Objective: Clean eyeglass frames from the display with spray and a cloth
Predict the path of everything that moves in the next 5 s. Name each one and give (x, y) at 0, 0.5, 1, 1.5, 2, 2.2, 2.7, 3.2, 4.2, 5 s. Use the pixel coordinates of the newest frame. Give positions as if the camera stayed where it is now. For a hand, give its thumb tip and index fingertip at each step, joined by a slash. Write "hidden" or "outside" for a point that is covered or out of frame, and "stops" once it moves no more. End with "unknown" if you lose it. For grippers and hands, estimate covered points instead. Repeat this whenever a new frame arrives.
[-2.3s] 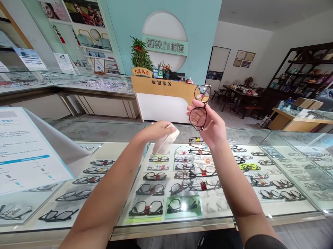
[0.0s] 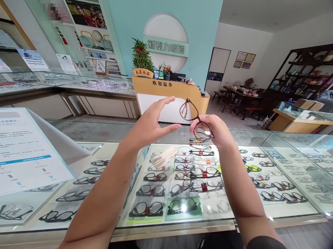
round tortoiseshell eyeglasses: (197, 119) (196, 126) (178, 96) (183, 100) (184, 100) (183, 100) (184, 101) (184, 103) (185, 100) (185, 100)
left hand: (182, 125)/(177, 99) (187, 132)/(185, 108) (172, 107)/(155, 85) (176, 110)/(157, 92) (173, 109)/(161, 92) (173, 109)/(160, 92) (175, 110)/(161, 92) (178, 111)/(163, 93) (175, 111)/(162, 91) (174, 110)/(163, 96)
right hand: (198, 117)/(192, 130) (196, 123)/(193, 138) (199, 115)/(205, 97) (197, 113)/(207, 97) (199, 112)/(205, 98) (198, 113)/(203, 99) (196, 113)/(202, 101) (196, 114)/(200, 104) (197, 113)/(208, 98) (198, 112)/(207, 95)

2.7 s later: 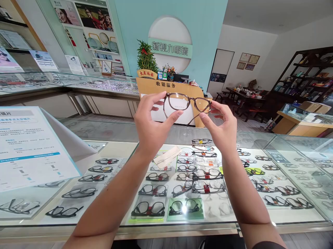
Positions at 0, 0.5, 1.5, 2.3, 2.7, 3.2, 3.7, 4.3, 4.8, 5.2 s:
right hand: (200, 114)/(207, 102) (201, 115)/(205, 105) (202, 115)/(213, 99) (203, 113)/(213, 96) (203, 113)/(212, 99) (202, 114)/(208, 102) (201, 114)/(205, 104) (203, 115)/(204, 104) (202, 115)/(208, 99) (204, 114)/(208, 98)

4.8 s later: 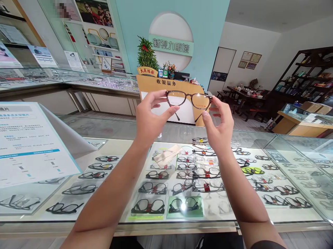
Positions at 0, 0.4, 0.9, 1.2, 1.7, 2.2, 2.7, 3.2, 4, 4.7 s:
round tortoiseshell eyeglasses: (188, 99) (189, 100) (191, 104) (191, 102) (189, 100) (189, 104) (190, 105) (190, 105) (191, 106) (193, 119)
left hand: (179, 108)/(168, 93) (181, 109)/(169, 95) (188, 113)/(172, 98) (186, 111)/(170, 96) (184, 113)/(165, 89) (186, 114)/(164, 95) (186, 113)/(167, 93) (187, 115)/(168, 94) (187, 114)/(170, 95) (186, 122)/(186, 102)
right hand: (204, 113)/(210, 97) (206, 112)/(210, 96) (206, 110)/(207, 100) (208, 110)/(209, 100) (209, 113)/(213, 98) (216, 106)/(211, 100) (217, 106)/(216, 105) (219, 106)/(216, 105) (216, 106)/(213, 107) (196, 120)/(194, 122)

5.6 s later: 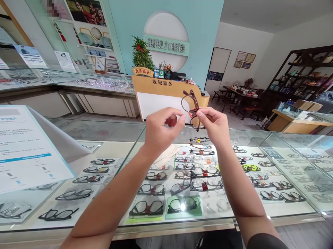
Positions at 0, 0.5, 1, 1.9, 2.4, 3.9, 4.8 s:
round tortoiseshell eyeglasses: (193, 111) (189, 113) (219, 135) (201, 139) stops
black half-rim eyeglasses: hidden hidden hidden (235, 144) (231, 142) (201, 138) (178, 148)
left hand: (184, 117)/(184, 116) (195, 116)/(193, 118) (221, 136)/(218, 138) (229, 152)/(229, 152) (229, 147)/(227, 145) (203, 137)/(198, 139) (177, 149)/(175, 150)
right hand: (196, 113)/(194, 115) (192, 123)/(187, 117) (263, 129)/(270, 141) (264, 133)/(269, 142) (263, 133)/(267, 142) (252, 127)/(255, 140) (180, 151)/(185, 146)

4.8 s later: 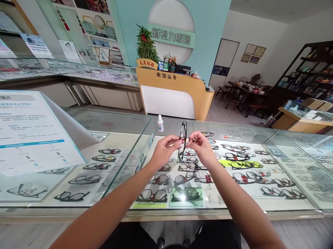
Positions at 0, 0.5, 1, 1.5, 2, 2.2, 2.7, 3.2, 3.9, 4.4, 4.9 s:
small white spray bottle: (160, 124) (160, 124) (160, 124) (160, 124) (160, 124) (160, 124) (160, 124) (160, 124) (160, 124) (159, 122) (163, 116)
black half-rim eyeglasses: (184, 140) (184, 141) (181, 139) (179, 136) (180, 138) (182, 140) (177, 136) (165, 128) (186, 138) (195, 130) (201, 126)
left hand: (183, 141)/(181, 142) (183, 141)/(181, 142) (180, 139)/(179, 140) (178, 136)/(177, 137) (180, 138)/(179, 140) (182, 141)/(181, 142) (177, 136)/(176, 137) (167, 129)/(166, 131) (184, 145)/(178, 142) (166, 125)/(158, 120) (170, 120)/(166, 117)
right hand: (186, 143)/(191, 139) (186, 145)/(191, 139) (182, 145)/(185, 146) (200, 133)/(200, 134) (199, 136)/(196, 137) (187, 144)/(182, 141) (189, 142)/(186, 140) (189, 143)/(189, 145) (179, 149)/(179, 144) (189, 138)/(187, 135) (195, 134)/(191, 130)

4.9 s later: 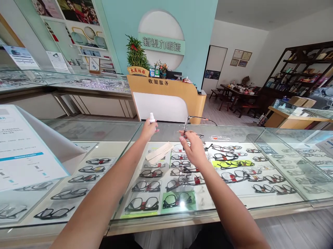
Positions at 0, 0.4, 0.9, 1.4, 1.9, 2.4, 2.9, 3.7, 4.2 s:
small white spray bottle: (152, 121) (151, 117) (138, 116) (146, 118) (147, 117) (157, 123) (145, 120) (142, 128) (140, 130)
black half-rim eyeglasses: (186, 129) (190, 120) (172, 115) (169, 118) (175, 114) (180, 112) (181, 113) stops
left hand: (159, 124)/(155, 122) (140, 89)/(158, 120) (143, 93)/(157, 119) (154, 103)/(159, 120) (155, 104)/(161, 120) (169, 113)/(168, 127) (151, 123)/(149, 123) (147, 127)/(142, 124) (165, 150)/(163, 148)
right hand: (180, 137)/(177, 133) (186, 122)/(181, 126) (170, 113)/(162, 123) (166, 118)/(160, 128) (175, 112)/(165, 120) (181, 108)/(172, 115) (182, 108)/(173, 114) (182, 107)/(174, 114) (184, 106)/(175, 113)

